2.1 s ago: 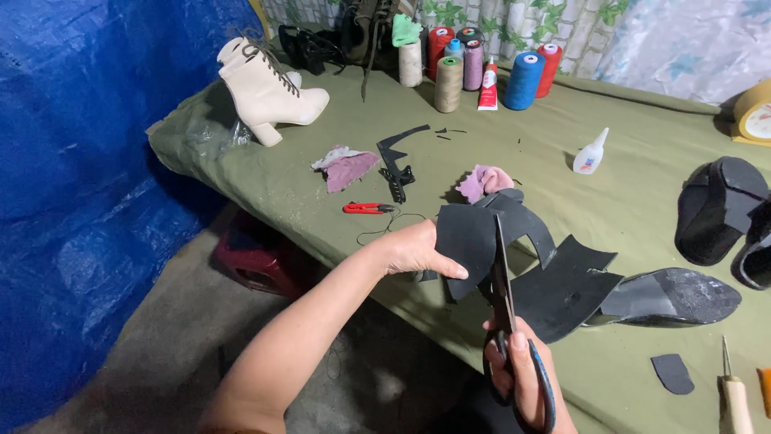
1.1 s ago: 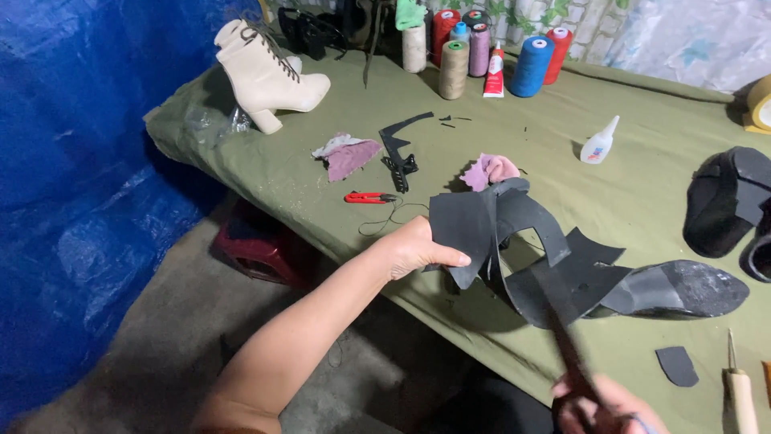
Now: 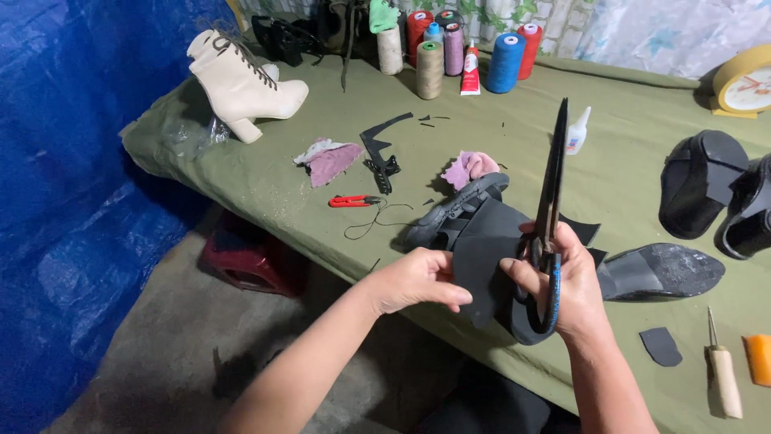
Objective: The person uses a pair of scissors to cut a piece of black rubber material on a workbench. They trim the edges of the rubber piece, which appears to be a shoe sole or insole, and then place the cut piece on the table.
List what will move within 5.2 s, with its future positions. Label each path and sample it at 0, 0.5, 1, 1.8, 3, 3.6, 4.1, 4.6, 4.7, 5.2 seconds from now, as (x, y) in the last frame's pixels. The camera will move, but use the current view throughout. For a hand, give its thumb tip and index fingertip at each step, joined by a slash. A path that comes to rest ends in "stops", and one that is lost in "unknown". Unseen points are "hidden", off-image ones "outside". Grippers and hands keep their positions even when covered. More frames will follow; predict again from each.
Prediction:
large scissors with blue-black handles: (545, 239) (544, 238) (545, 238) (554, 246) (558, 250) (597, 272) (518, 397) (500, 374) (496, 369) (501, 345)
pointed black rubber sole piece: (482, 275) (482, 276) (481, 272) (480, 274) (483, 278) (465, 269) (453, 271) (454, 276) (453, 280) (453, 289)
large black rubber sheet: (528, 256) (529, 255) (535, 252) (537, 251) (539, 251) (573, 288) stops
left hand: (467, 298)/(477, 275) (460, 271)/(472, 267) (458, 263)/(470, 261) (459, 269)/(467, 270) (470, 282)/(479, 267) (456, 273)/(463, 267) (443, 276)/(454, 269) (443, 282)/(453, 278) (443, 284)/(452, 280) (442, 293)/(451, 289)
right hand: (502, 267)/(521, 231) (503, 264)/(520, 228) (500, 260)/(525, 227) (504, 262)/(532, 232) (507, 254)/(539, 231) (556, 279)/(564, 260) (555, 430)/(493, 401) (531, 406)/(476, 372) (524, 396)/(472, 361) (531, 367)/(472, 335)

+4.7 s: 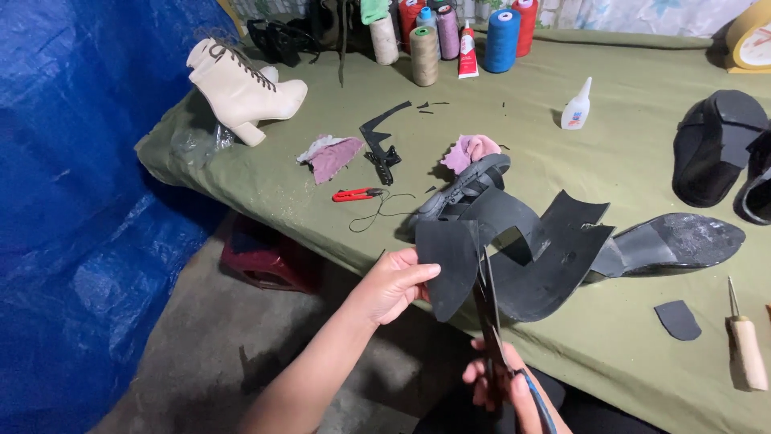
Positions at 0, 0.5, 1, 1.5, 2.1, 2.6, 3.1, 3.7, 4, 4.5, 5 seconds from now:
large scissors with blue-black handles: (495, 350) (498, 325) stops
left hand: (437, 268)/(447, 264) (436, 278)/(446, 273) (439, 275)/(449, 273) (438, 273)/(446, 272) (438, 275)/(449, 269) (440, 275)/(449, 276) (440, 277)/(451, 273) (444, 276)/(448, 277) stops
right hand: (521, 374)/(472, 343) (526, 345)/(470, 317) (537, 344)/(464, 321) (530, 349)/(473, 318) (533, 348)/(486, 322) (514, 336)/(463, 317) (518, 337)/(471, 318) (539, 348)/(472, 318) (547, 347)/(471, 317) (521, 350)/(474, 313) (523, 357)/(505, 321)

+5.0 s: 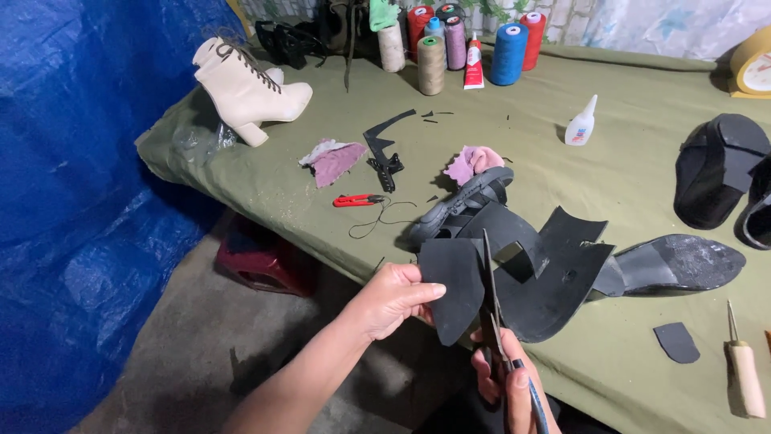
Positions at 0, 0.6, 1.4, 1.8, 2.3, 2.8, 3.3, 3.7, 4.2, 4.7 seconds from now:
large scissors with blue-black handles: (496, 335) (495, 339) (501, 323) (500, 326) (499, 331) (491, 321) (488, 315) (493, 314) (492, 315) (484, 309)
pointed black rubber sole piece: (453, 286) (452, 286) (458, 283) (457, 283) (456, 282) (446, 271) (440, 270) (448, 277) (448, 275) (441, 269)
left hand: (442, 290)/(447, 291) (442, 291)/(443, 293) (448, 288)/(428, 292) (447, 288)/(425, 292) (444, 286)/(441, 291) (435, 276)/(438, 277) (429, 275)/(427, 278) (435, 282)/(437, 283) (436, 281)/(437, 282) (428, 275)/(428, 276)
right hand: (522, 373)/(505, 335) (510, 356)/(466, 347) (538, 348)/(469, 318) (536, 354)/(473, 328) (521, 349)/(472, 341) (519, 336)/(463, 329) (525, 328)/(458, 312) (529, 330)/(465, 310) (518, 328)/(465, 324) (511, 323)/(459, 323)

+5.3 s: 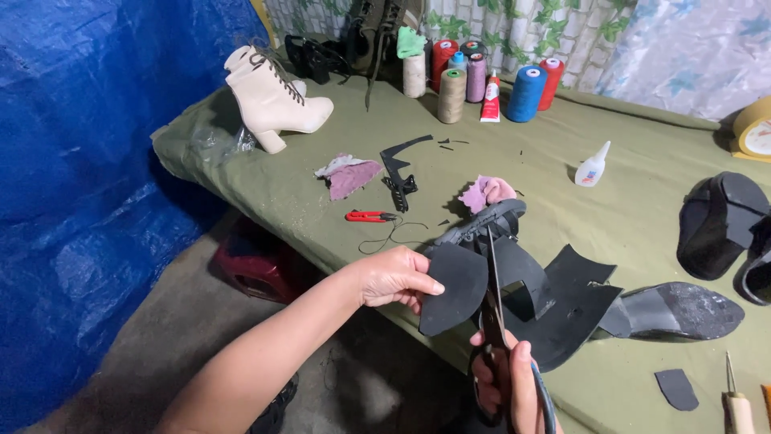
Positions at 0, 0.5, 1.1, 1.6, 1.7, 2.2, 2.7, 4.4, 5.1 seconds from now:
large scissors with blue-black handles: (496, 325) (468, 294) (508, 366) outside outside outside outside hidden hidden
pointed black rubber sole piece: (454, 287) (427, 240) (428, 292) (466, 351) (464, 350) (460, 340) (462, 341) (332, 316) (346, 323)
large black rubber sheet: (563, 310) (563, 310) (563, 310) (563, 310) (563, 310) (563, 310) (563, 310) (570, 94) (454, 129)
left hand: (443, 291)/(434, 290) (414, 244)/(405, 240) (415, 296)/(396, 302) (464, 362)/(483, 349) (465, 359)/(482, 340) (457, 350)/(473, 327) (458, 347)/(473, 327) (329, 321)/(336, 302) (343, 329)/(349, 313)
right hand: (522, 338)/(468, 340) (492, 284)/(455, 303) (518, 354)/(479, 342) (541, 426)/(494, 396) outside/(525, 413) outside outside outside (469, 158)/(465, 166)

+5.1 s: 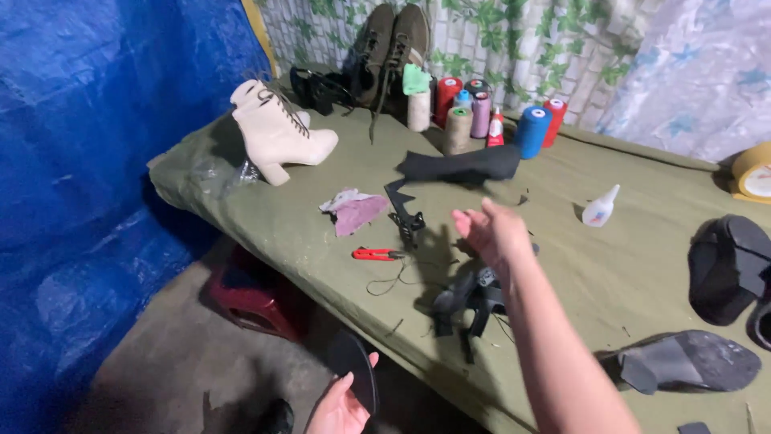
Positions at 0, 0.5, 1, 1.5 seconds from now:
pointed black rubber sole piece: (354, 369) (425, 355) (571, 383) (633, 414)
large black rubber sheet: (461, 166) (482, 176) stops
left hand: (351, 376)/(357, 358) (425, 363)/(436, 345) (564, 395)/(562, 381) (529, 320)/(523, 283)
right hand: (483, 201)/(477, 208) (532, 326)/(526, 310) (588, 412)/(579, 408) outside

